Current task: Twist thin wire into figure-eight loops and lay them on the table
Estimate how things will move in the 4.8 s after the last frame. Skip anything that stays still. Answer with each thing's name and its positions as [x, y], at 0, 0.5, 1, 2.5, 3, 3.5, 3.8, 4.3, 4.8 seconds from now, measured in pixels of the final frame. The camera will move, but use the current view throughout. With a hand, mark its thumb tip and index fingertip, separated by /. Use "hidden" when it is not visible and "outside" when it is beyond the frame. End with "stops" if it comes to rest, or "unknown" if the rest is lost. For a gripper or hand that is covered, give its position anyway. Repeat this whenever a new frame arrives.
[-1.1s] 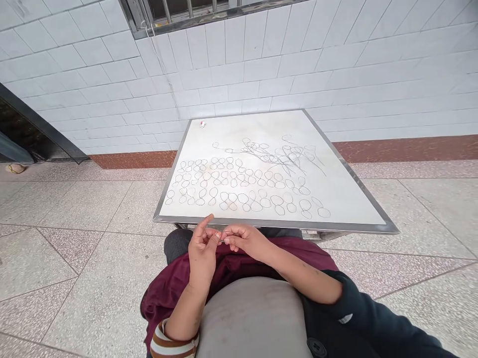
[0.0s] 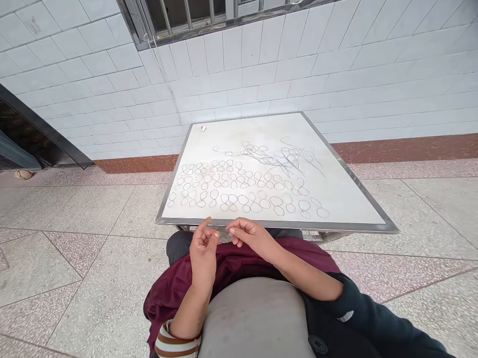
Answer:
thin wire figure-eight loop: [223, 232] [224, 229] [227, 226] [317, 188] [313, 185] [310, 182] [265, 203] [250, 210] [249, 216]
right hand: [230, 229]/[227, 231] [230, 226]/[230, 228] [232, 223]/[232, 226] [325, 181]/[322, 181] [320, 180]/[317, 180] [319, 182]/[317, 181] [281, 205]/[274, 198] [263, 222]/[254, 210] [259, 222]/[250, 213]

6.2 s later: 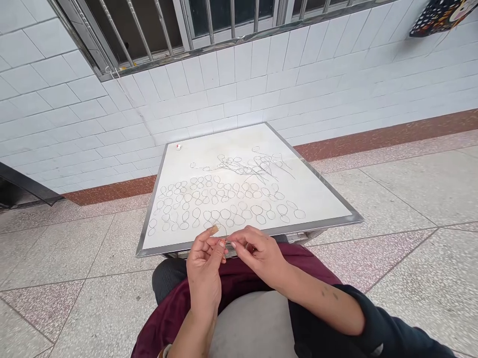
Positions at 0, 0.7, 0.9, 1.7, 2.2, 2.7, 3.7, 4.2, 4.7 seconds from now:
thin wire figure-eight loop: [226, 240] [225, 245] [224, 245] [229, 249] [230, 249] [234, 253] [231, 258] [232, 257] [224, 253]
left hand: [223, 240]/[216, 229] [221, 243]/[212, 228] [219, 244]/[208, 229] [225, 245]/[214, 230] [227, 247]/[212, 228] [234, 250]/[217, 226] [234, 252]/[217, 230] [233, 254]/[217, 231] [218, 249]/[202, 231]
right hand: [236, 244]/[227, 242] [234, 247]/[227, 247] [234, 247]/[226, 247] [231, 247]/[229, 243] [232, 244]/[228, 245] [231, 241]/[229, 246] [223, 245]/[223, 252] [221, 242]/[221, 250] [228, 253]/[231, 256]

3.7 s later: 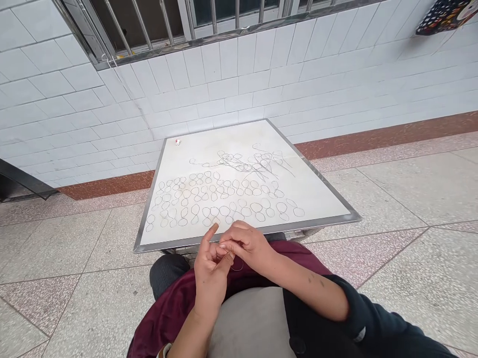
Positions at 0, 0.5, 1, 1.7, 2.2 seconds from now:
thin wire figure-eight loop: [232, 255] [232, 254] [224, 249] [220, 245] [219, 243]
left hand: [235, 249]/[217, 226] [233, 251]/[217, 228] [219, 246]/[202, 228] [211, 244]/[198, 231] [212, 241]/[201, 230]
right hand: [223, 242]/[223, 249] [221, 239]/[221, 247] [229, 250]/[231, 253] [226, 246]/[224, 247] [228, 244]/[224, 244]

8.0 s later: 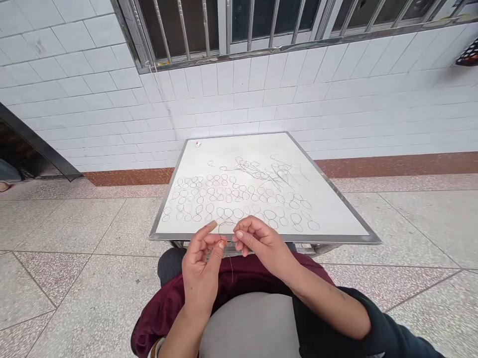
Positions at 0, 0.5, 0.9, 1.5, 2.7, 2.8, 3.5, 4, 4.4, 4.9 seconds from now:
thin wire strand: [228, 242] [235, 243] [235, 243] [238, 249] [235, 251] [235, 252] [216, 245] [211, 250] [208, 247] [207, 248]
left hand: [222, 243]/[214, 225] [231, 244]/[219, 222] [229, 245]/[216, 225] [229, 251]/[217, 230] [227, 251]/[216, 232] [227, 252]/[215, 232] [205, 241]/[187, 226] [201, 242]/[181, 227] [199, 239]/[181, 224] [197, 241]/[181, 226]
right hand: [236, 233]/[235, 235] [235, 232]/[237, 234] [234, 233]/[236, 237] [235, 231]/[236, 236] [227, 226]/[226, 230] [225, 229]/[224, 232] [232, 259]/[218, 257] [231, 272]/[214, 269] [226, 268]/[214, 268] [230, 264]/[216, 264]

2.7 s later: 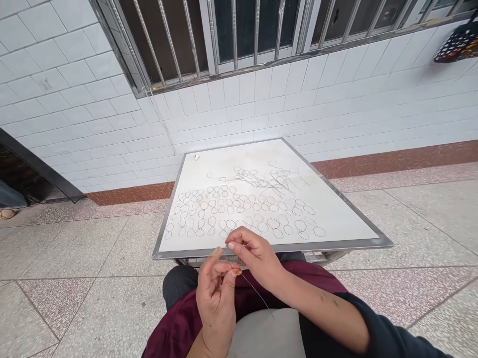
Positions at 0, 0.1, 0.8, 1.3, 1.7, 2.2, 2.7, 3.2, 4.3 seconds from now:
thin wire strand: [238, 270] [238, 270] [218, 264] [213, 270] [211, 267] [209, 268] [212, 270] [219, 270] [222, 262]
left hand: [230, 270]/[217, 250] [231, 271]/[217, 250] [207, 261]/[188, 245] [203, 262]/[182, 247] [201, 259]/[182, 244] [198, 262]/[182, 247] [200, 263]/[183, 245] [208, 271]/[185, 247] [221, 269]/[214, 240]
right hand: [229, 243]/[228, 247] [227, 246]/[225, 250] [236, 279]/[221, 278] [236, 293]/[217, 292] [231, 289]/[217, 291] [234, 284]/[219, 286] [236, 300]/[217, 302] [241, 278]/[230, 276] [235, 264]/[222, 266]

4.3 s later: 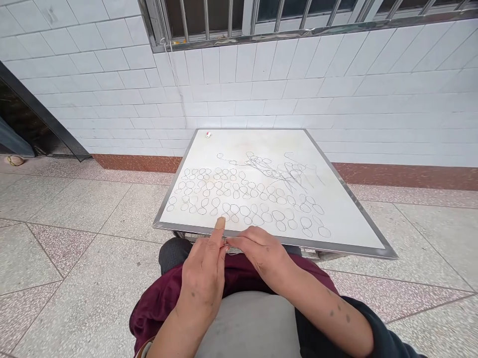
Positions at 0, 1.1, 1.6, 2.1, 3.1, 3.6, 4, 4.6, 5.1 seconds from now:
thin wire strand: [226, 242] [226, 239] [225, 240] [227, 242] [229, 247] [237, 241] [238, 237] [237, 245] [235, 248]
left hand: [225, 248]/[224, 219] [219, 244]/[218, 220] [217, 241]/[215, 221] [220, 244]/[220, 223] [222, 247]/[228, 221] [230, 248]/[239, 224] [231, 254]/[223, 237] [230, 245]/[220, 226] [231, 242]/[220, 226]
right hand: [239, 246]/[224, 246] [235, 241]/[226, 240] [234, 239]/[228, 239] [234, 241]/[233, 238] [229, 244]/[224, 239] [235, 235]/[234, 240] [242, 234]/[239, 238] [241, 235]/[239, 242] [238, 241]/[238, 246]

